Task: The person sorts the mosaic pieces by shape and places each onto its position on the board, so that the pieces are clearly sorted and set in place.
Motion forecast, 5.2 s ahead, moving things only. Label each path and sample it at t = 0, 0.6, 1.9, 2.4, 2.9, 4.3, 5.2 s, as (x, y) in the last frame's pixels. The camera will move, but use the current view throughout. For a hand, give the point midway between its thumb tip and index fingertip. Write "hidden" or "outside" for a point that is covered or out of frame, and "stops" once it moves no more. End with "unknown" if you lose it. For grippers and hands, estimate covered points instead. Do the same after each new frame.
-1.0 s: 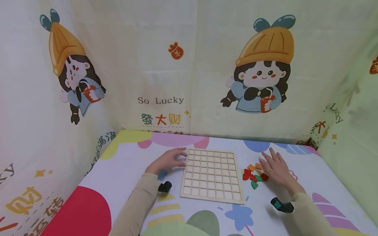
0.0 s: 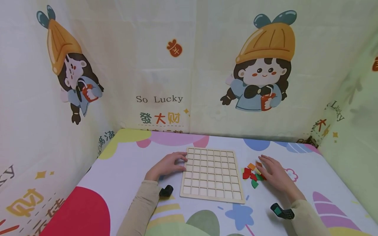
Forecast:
salmon-orange square tile: (259, 165) (259, 165) (259, 164) (259, 164) (259, 160) (232, 157) (217, 160)
right hand: (259, 164) (261, 167) (258, 167) (258, 166) (256, 162) (230, 159) (216, 161)

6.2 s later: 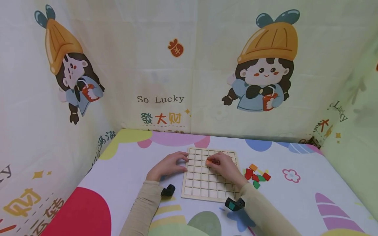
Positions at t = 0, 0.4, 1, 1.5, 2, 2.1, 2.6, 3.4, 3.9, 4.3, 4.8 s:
right hand: (207, 164) (204, 164) (203, 165) (204, 165) (204, 165) (204, 165) (204, 165) (217, 163) (244, 166) (253, 168) (256, 170)

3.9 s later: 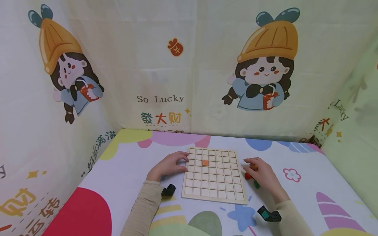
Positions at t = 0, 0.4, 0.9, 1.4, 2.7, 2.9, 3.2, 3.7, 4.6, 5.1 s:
bright orange square tile: (253, 167) (253, 167) (254, 167) (253, 166) (255, 163) (255, 163) (255, 161) (243, 157) (223, 157) (218, 159)
right hand: (245, 165) (254, 168) (257, 170) (255, 168) (255, 167) (255, 167) (255, 163) (244, 159) (223, 159) (218, 161)

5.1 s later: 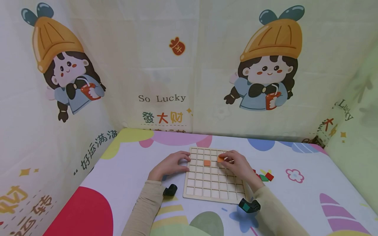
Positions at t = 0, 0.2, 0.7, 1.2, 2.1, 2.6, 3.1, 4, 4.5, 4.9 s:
bright orange square tile: (220, 159) (219, 160) (216, 163) stops
right hand: (220, 161) (218, 162) (215, 164) (214, 165) (214, 165) (213, 165) (213, 165) (243, 167) (263, 173) (269, 176)

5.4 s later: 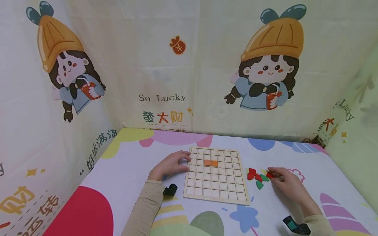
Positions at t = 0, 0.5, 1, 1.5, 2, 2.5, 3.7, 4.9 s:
red square tile: (270, 175) (271, 175) (271, 174) (271, 173) (270, 169) (263, 168) (236, 158) (223, 160)
right hand: (272, 176) (271, 177) (272, 177) (271, 176) (269, 172) (263, 170) (237, 160) (222, 161)

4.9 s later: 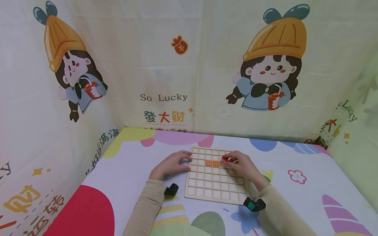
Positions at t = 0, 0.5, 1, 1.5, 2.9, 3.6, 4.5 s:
right hand: (224, 162) (223, 165) (222, 165) (222, 166) (228, 164) (253, 167) (259, 171)

